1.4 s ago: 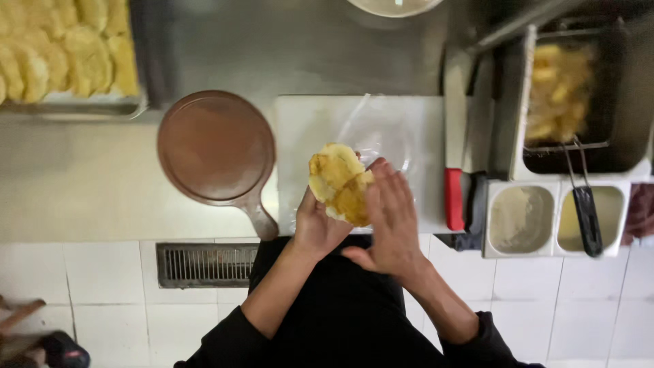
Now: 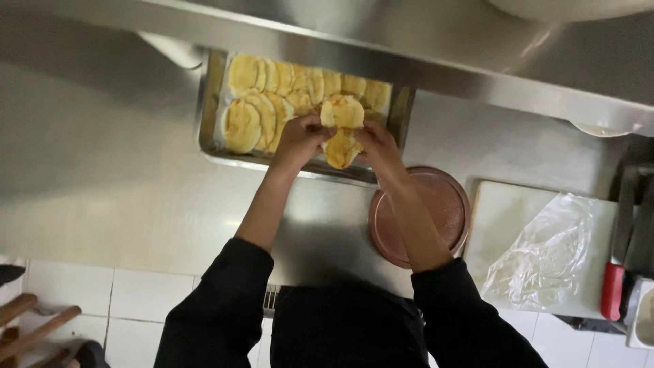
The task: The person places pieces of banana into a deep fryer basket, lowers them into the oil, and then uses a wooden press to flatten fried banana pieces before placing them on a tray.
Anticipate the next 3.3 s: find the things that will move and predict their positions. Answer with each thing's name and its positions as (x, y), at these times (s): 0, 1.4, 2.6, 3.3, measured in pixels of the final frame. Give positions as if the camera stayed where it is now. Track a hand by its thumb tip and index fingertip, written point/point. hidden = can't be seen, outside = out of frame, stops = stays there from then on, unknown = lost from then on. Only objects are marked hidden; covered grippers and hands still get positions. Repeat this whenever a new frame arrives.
flattened fried banana piece: (342, 130) (356, 120) (352, 135) (352, 135)
round brown wooden press with handle: (420, 218) (416, 216) (412, 212) (396, 200)
left hand: (344, 136)/(330, 139) (362, 152)/(368, 127) (380, 239)/(367, 227) (408, 252)/(392, 236)
right hand: (354, 135)/(361, 127) (477, 285)/(474, 273) (423, 280)/(442, 260) (589, 346)/(595, 333)

